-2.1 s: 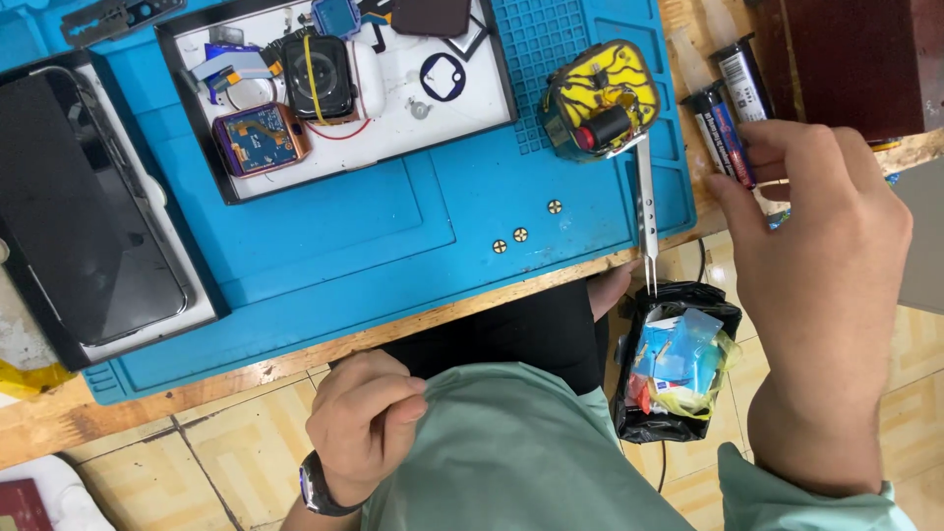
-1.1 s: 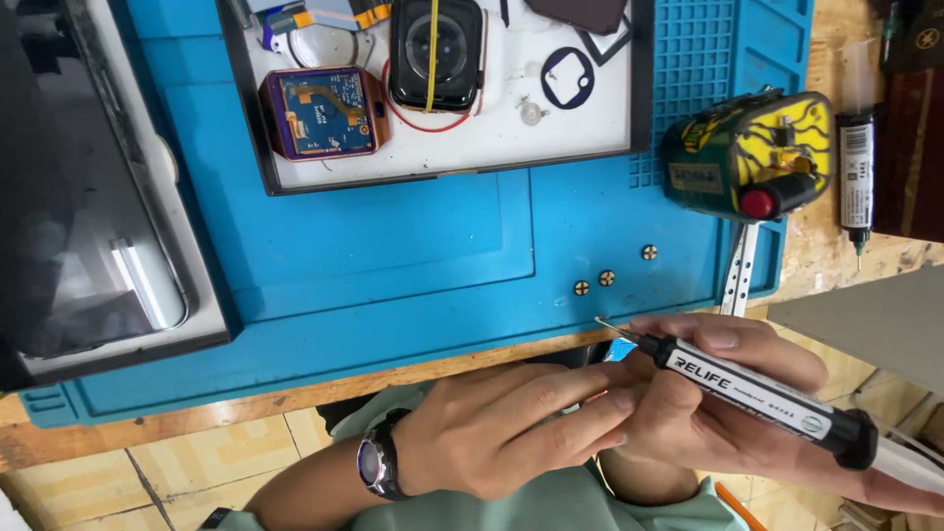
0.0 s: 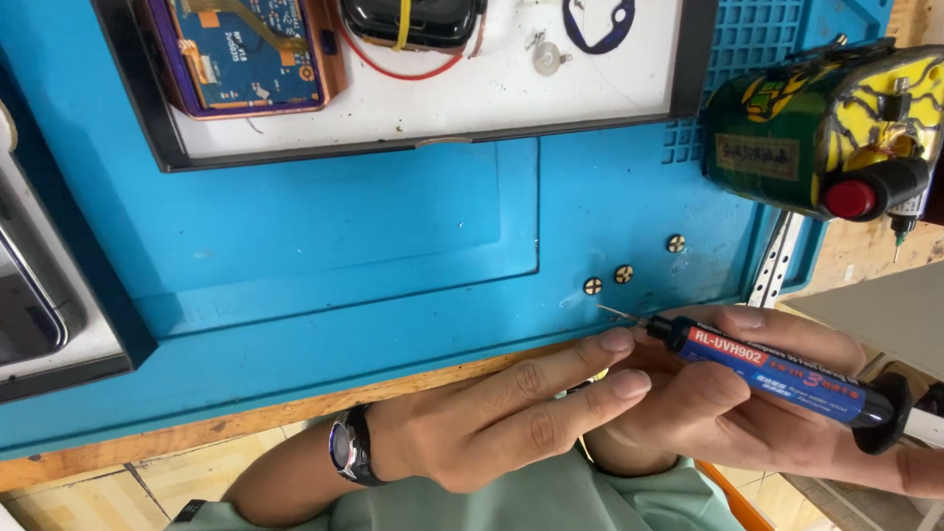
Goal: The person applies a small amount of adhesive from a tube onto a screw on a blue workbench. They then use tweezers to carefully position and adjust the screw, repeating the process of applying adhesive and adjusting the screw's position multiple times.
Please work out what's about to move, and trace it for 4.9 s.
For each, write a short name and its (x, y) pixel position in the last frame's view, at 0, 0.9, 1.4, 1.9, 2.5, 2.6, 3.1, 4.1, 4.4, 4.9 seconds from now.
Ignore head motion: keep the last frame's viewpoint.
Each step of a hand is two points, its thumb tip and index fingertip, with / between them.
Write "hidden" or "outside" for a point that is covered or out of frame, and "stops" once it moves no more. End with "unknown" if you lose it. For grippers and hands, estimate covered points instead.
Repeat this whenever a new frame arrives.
blue-labelled adhesive syringe: (777, 373) (763, 376) (756, 373) (754, 374) (753, 374) (755, 373) (755, 374) (759, 379) (762, 368) (765, 366)
left hand: (593, 419)/(637, 386) (592, 411)/(634, 370) (590, 416)/(635, 366) (589, 414)/(635, 366) (592, 416)/(638, 365) (593, 416)/(639, 365) (588, 413)/(635, 362) (550, 388)/(643, 338) (555, 393)/(641, 333) (558, 393)/(642, 335)
right hand: (764, 336)/(906, 391) (750, 342)/(789, 348) (733, 336)/(744, 319) (697, 337)/(736, 312) (704, 347)/(743, 319) (704, 344)/(744, 319) (699, 334)/(730, 314) (701, 304)/(735, 335) (694, 284)/(724, 313) (735, 277)/(728, 325)

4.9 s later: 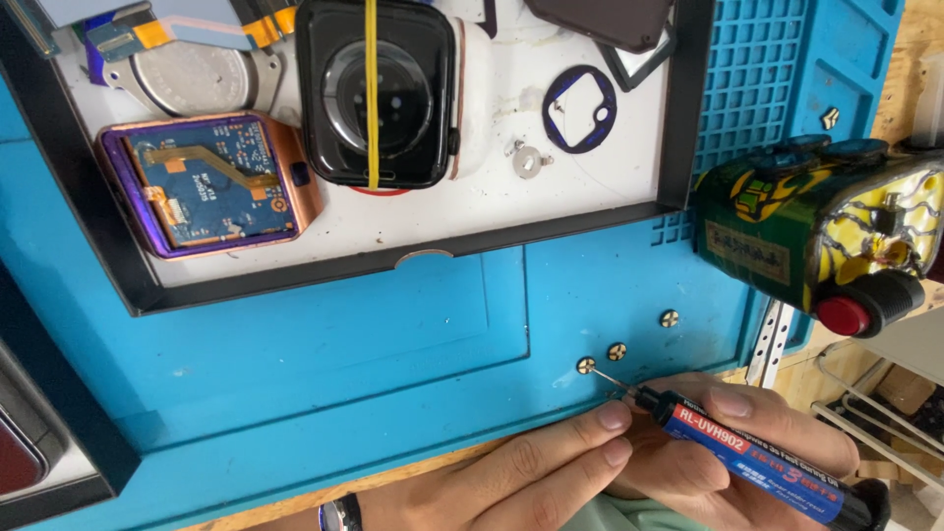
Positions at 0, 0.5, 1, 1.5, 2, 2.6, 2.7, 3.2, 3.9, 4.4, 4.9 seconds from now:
blue-labelled adhesive syringe: (755, 460) (754, 459) (758, 463) (758, 461) (757, 459) (760, 461) (761, 462) (768, 465) (770, 473) outside outside
left hand: (545, 499)/(629, 441) (546, 497)/(629, 442) (547, 502)/(628, 439) outside/(630, 451) (549, 527)/(630, 446) (551, 530)/(631, 451) (554, 530)/(631, 449) outside/(634, 453) (558, 526)/(629, 450) (594, 524)/(638, 482) outside
right hand: (724, 365)/(718, 410) (725, 355)/(715, 410) (699, 370)/(729, 405) (647, 371)/(711, 393) (664, 399)/(717, 408) (697, 360)/(718, 401) (714, 371)/(714, 399) (753, 417)/(720, 417) (758, 452)/(728, 433) outside outside

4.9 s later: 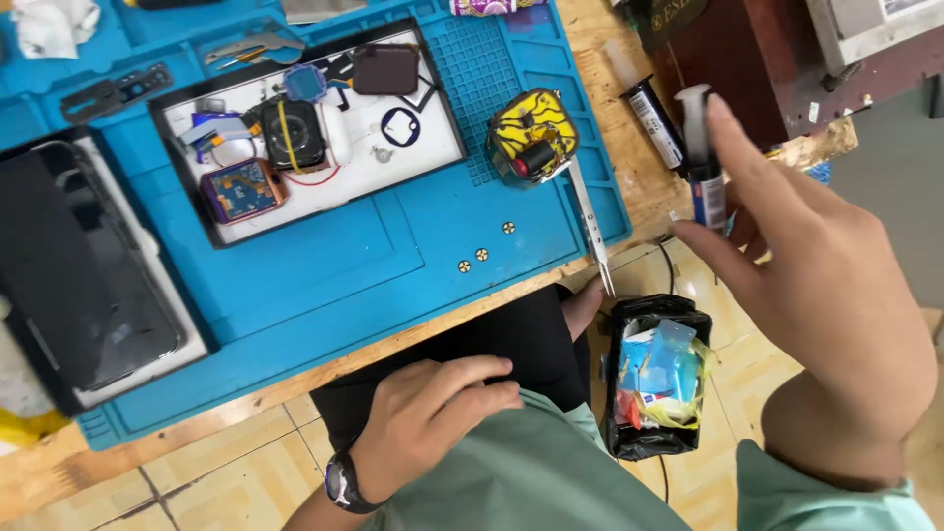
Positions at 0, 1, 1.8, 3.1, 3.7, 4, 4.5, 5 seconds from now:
blue-labelled adhesive syringe: (706, 192) (646, 170) (646, 170) (646, 170) (646, 170) (648, 169) (807, 220) (674, 299)
metal tweezers: (581, 202) (581, 202) (660, 322) (615, 157) (583, 197) stops
left hand: (495, 389)/(507, 381) (463, 343)/(474, 312) (428, 315)/(459, 282) (456, 333)/(465, 289) (427, 340)/(453, 296) (443, 335)/(458, 292) (431, 339)/(454, 291) (440, 309)/(456, 276)
right hand: (689, 225)/(740, 100) (576, 247)/(597, 193) (684, 314)/(670, 296) (631, 210)/(647, 194) (699, 173)/(691, 172) (661, 189)/(683, 158) (717, 261)/(757, 187) (588, 271)/(709, 245)

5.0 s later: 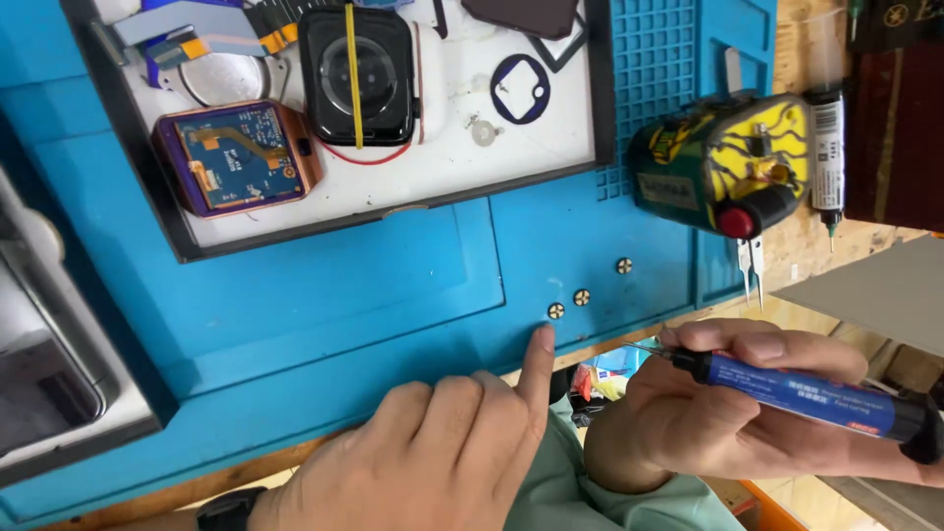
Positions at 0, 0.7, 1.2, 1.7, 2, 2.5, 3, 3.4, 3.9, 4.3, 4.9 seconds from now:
blue-labelled adhesive syringe: (801, 392) (745, 380) (733, 390) (702, 389) (696, 387) (679, 381) (678, 382) (682, 386) (674, 385) (679, 384) (693, 390)
left hand: (530, 392)/(555, 342) (560, 361)/(488, 413) (542, 362)/(502, 379) (543, 351)/(480, 396) (530, 354)/(524, 342) (528, 359)/(539, 338) (548, 356)/(487, 393) (539, 354)/(507, 361) (527, 361)/(537, 337) stops
right hand: (707, 341)/(879, 345) (689, 326)/(848, 344) (742, 367)/(900, 406) (662, 380)/(784, 435) (650, 377)/(771, 427) (642, 373)/(725, 400) (634, 365)/(733, 402) (636, 370)/(761, 416) (626, 369)/(715, 385) (635, 372)/(723, 402) (650, 381)/(790, 441)

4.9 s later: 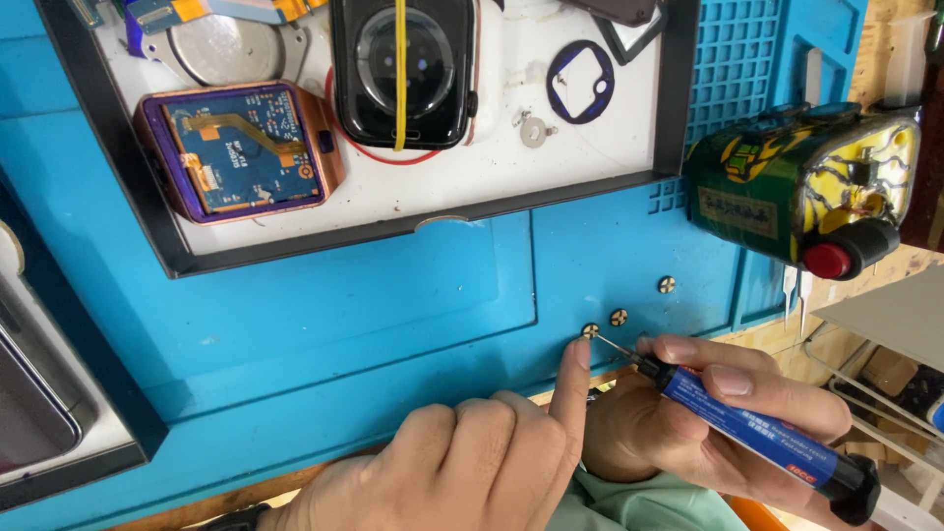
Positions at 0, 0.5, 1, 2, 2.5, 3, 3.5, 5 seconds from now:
blue-labelled adhesive syringe: (751, 428) (751, 430) (749, 429) (855, 297) (903, 237) (900, 230) stops
metal tweezers: (797, 279) (797, 279) (797, 279) (797, 279) (797, 279) (868, 223) (857, 498) (703, 428)
left hand: (573, 394)/(585, 368) (570, 394)/(587, 367) (571, 395)/(584, 365) (572, 475)/(607, 396) outside (641, 488)/(604, 502) (602, 417)/(613, 382) (576, 378)/(600, 348)
right hand: (700, 412)/(873, 501) (700, 418)/(854, 478) (693, 414)/(834, 466) unknown

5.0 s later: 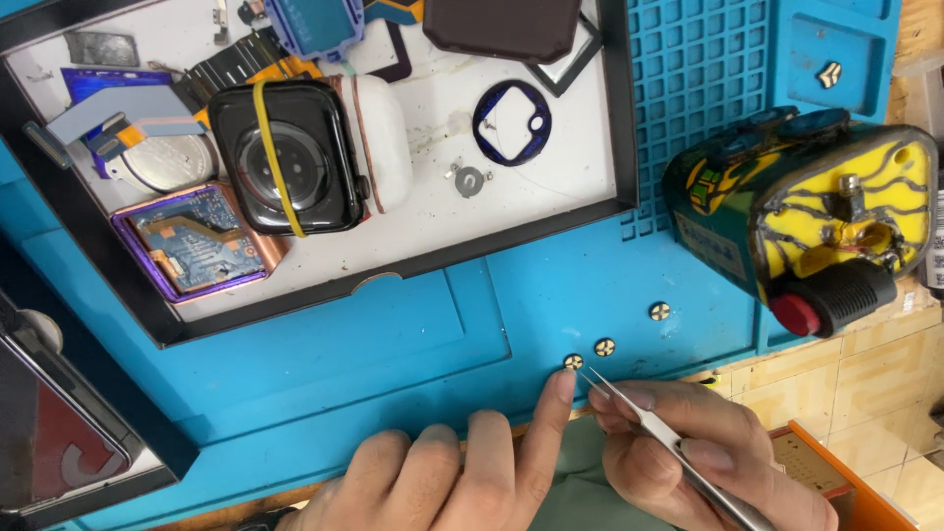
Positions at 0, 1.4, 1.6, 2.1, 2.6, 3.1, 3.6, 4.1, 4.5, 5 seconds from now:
left hand: (553, 406)/(572, 379) (574, 383)/(528, 391) (570, 384)/(534, 386) (572, 389)/(538, 388) (564, 390)/(544, 376) (568, 396)/(556, 378) (557, 396)/(563, 372) (562, 385)/(542, 371) (570, 385)/(525, 387) (568, 389)/(548, 376)
right hand: (623, 457)/(705, 440) (622, 459)/(673, 430) (630, 449)/(637, 397) (625, 459)/(656, 430) (616, 460)/(681, 440) (620, 467)/(670, 435) (612, 442)/(670, 419) (615, 445)/(686, 431) (618, 458)/(691, 441) (617, 462)/(680, 438)

